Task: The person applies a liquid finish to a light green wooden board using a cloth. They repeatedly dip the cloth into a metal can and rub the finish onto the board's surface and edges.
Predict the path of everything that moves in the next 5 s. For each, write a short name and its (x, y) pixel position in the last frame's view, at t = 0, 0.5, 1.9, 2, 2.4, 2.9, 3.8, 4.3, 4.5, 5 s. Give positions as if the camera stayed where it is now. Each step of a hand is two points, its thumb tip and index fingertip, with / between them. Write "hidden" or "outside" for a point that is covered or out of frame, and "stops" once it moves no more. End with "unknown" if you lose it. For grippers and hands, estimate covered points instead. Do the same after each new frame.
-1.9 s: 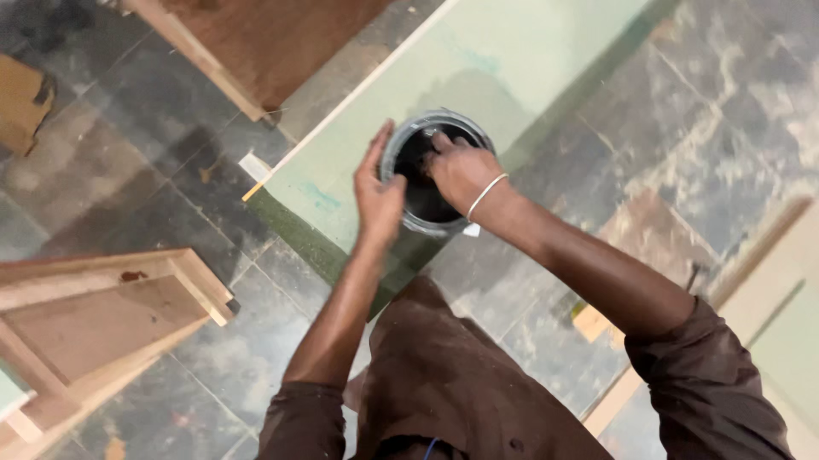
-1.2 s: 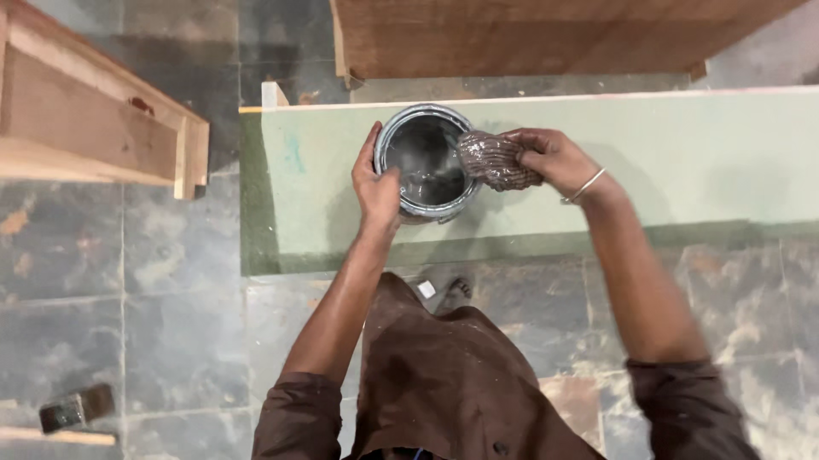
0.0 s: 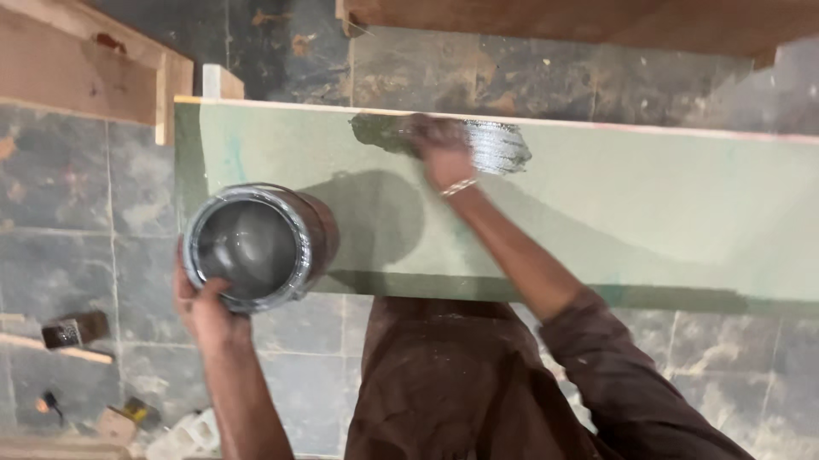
wet brown striped cloth: (430, 133) (480, 133) (227, 118) (294, 118) (691, 137) outside outside outside outside (741, 147)
left hand: (227, 284)/(181, 236) (240, 288)/(199, 275) (396, 193)/(387, 175) (402, 201)/(394, 185) (562, 179)/(571, 156) outside outside outside outside (684, 209)/(686, 183)
right hand: (427, 148)/(411, 132) (492, 147)/(472, 126) (252, 121)/(216, 122) (315, 131)/(283, 122) (689, 159)/(690, 128) outside outside outside outside (737, 171)/(720, 153)

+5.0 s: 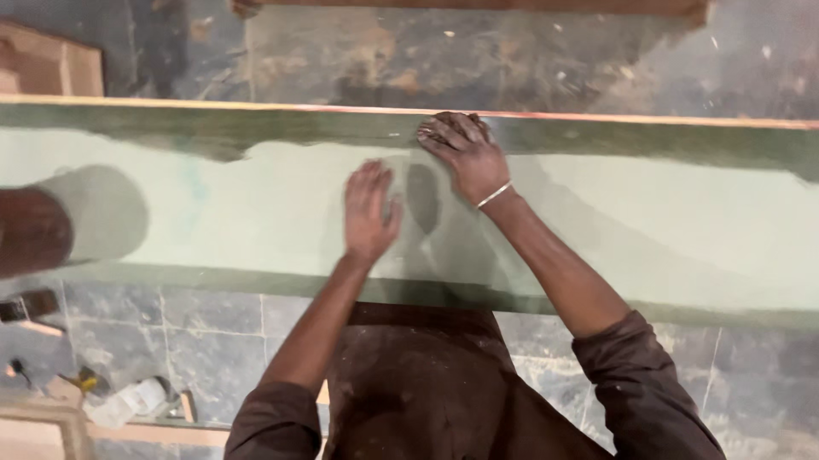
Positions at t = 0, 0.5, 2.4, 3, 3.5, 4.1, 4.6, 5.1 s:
open metal can of finish: (23, 233) (23, 233) (23, 233) (23, 233) (23, 233) (23, 233) (23, 233) outside
wet brown striped cloth: (448, 130) (106, 101) hidden (464, 130) (121, 110) outside outside outside
left hand: (395, 198)/(388, 171) (112, 169)/(75, 146) (521, 184)/(519, 146) (420, 183)/(414, 156) (134, 180)/(106, 162) (115, 183)/(88, 164) outside outside
right hand: (451, 157)/(423, 138) (126, 115)/(92, 114) unknown

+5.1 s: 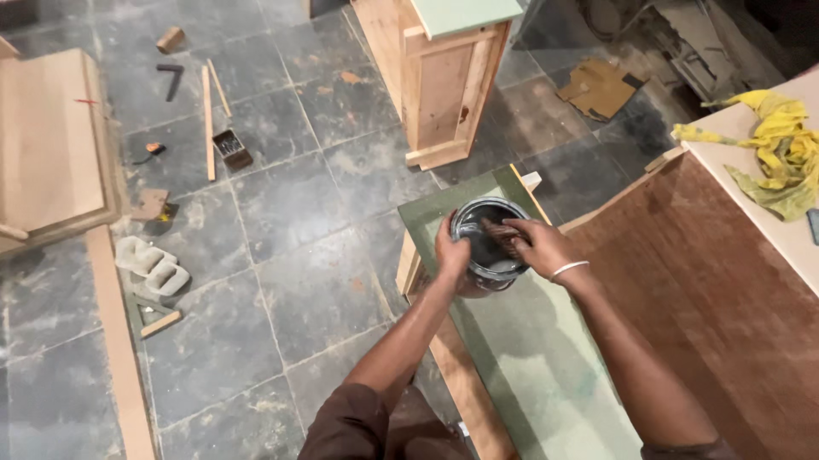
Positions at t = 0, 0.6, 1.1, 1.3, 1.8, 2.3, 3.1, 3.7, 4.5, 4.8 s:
open metal can of finish: (490, 245) (545, 298) (640, 397) (674, 450) outside outside stops
wet brown striped cloth: (503, 235) (550, 304) outside outside outside outside outside outside (468, 321) (422, 232)
left hand: (464, 243)/(456, 212) (525, 283)/(541, 247) (626, 370)/(642, 337) (660, 422)/(673, 388) outside/(712, 441) outside/(671, 445) outside outside (452, 321)/(446, 302) (411, 279)/(408, 268)
right hand: (516, 243)/(511, 223) (552, 301)/(549, 287) outside outside outside outside outside outside (468, 341)/(454, 321) (428, 244)/(408, 231)

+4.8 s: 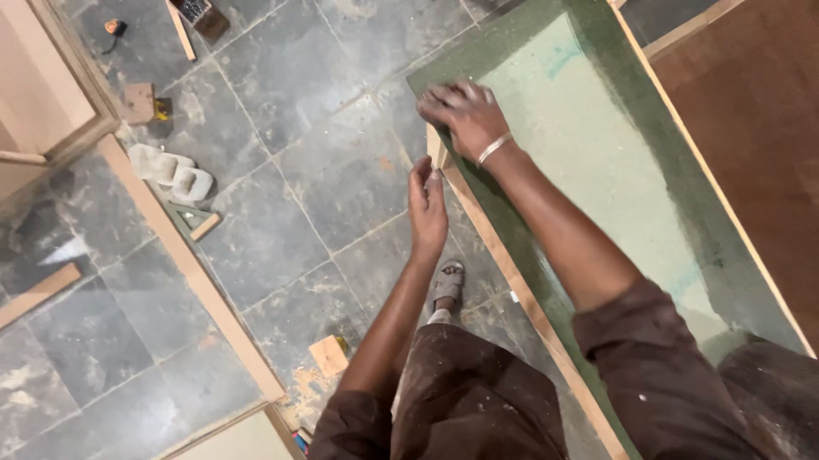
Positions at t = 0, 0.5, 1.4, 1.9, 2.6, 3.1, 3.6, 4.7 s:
wet brown striped cloth: (442, 103) (514, 225) outside outside (650, 388) (480, 104) (515, 201) (593, 359)
left hand: (433, 177)/(428, 160) (464, 230)/(455, 206) outside outside (602, 361)/(623, 344) (449, 168)/(447, 147) (423, 150)/(416, 131) (574, 267)/(574, 236)
right hand: (453, 121)/(422, 107) (520, 248)/(500, 217) outside outside (630, 407)/(633, 380) (462, 127)/(463, 99) (513, 226)/(498, 185) (572, 377)/(580, 343)

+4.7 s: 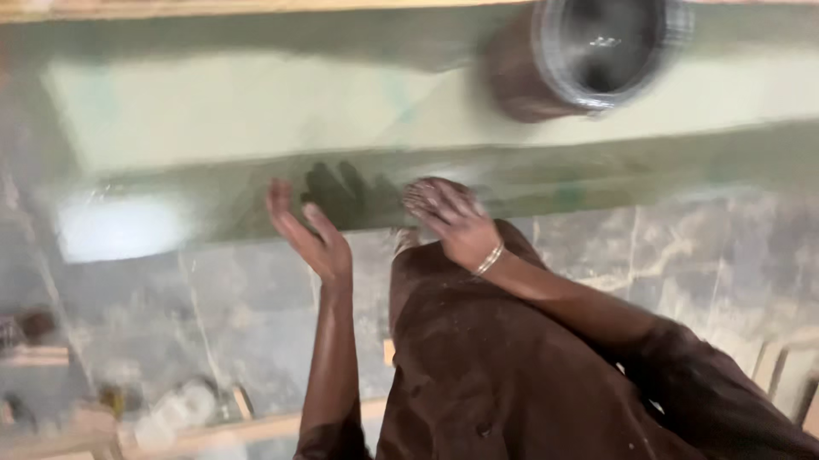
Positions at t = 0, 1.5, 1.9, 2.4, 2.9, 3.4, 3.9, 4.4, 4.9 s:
open metal can of finish: (586, 54) (586, 54) (586, 54) (572, 39) (628, 68) (645, 99) (592, 161) (375, 249) (106, 344)
wet brown striped cloth: (430, 199) (676, 153) (493, 179) (587, 29) (607, 57) (727, 89) (728, 121) (410, 149) (87, 154)
left hand: (305, 208)/(280, 189) (625, 202)/(616, 179) (437, 236)/(417, 215) (541, 44)/outside (575, 79)/(565, 23) (596, 116)/(575, 67) (547, 187)/(515, 151) (356, 294)/(296, 265) (109, 400)/(23, 393)
right hand: (437, 226)/(409, 206) (681, 176)/(665, 152) (512, 194)/(484, 173) (615, 23)/(599, 1) (624, 53)/(598, 25) (755, 83)/(732, 67) (724, 130)/(734, 100) (415, 177)/(392, 153) (101, 184)/(67, 169)

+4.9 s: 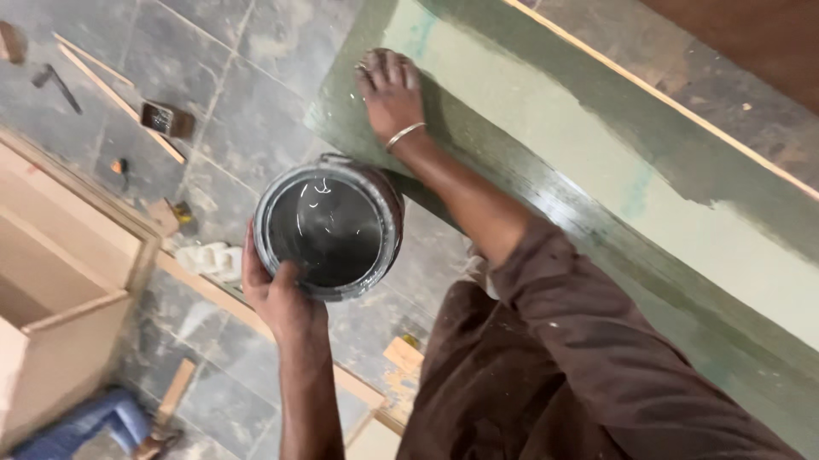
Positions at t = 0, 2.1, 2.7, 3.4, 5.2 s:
open metal can of finish: (329, 227) (536, 265) (508, 256) stops
wet brown striped cloth: (381, 69) outside (728, 286) (362, 45) outside
left hand: (300, 265)/(259, 217) (549, 275)/(499, 275) (605, 286)/(601, 277) (625, 305)/(620, 269) outside
right hand: (371, 95)/(360, 70) outside (713, 311)/(707, 279) (387, 59)/(349, 51) outside

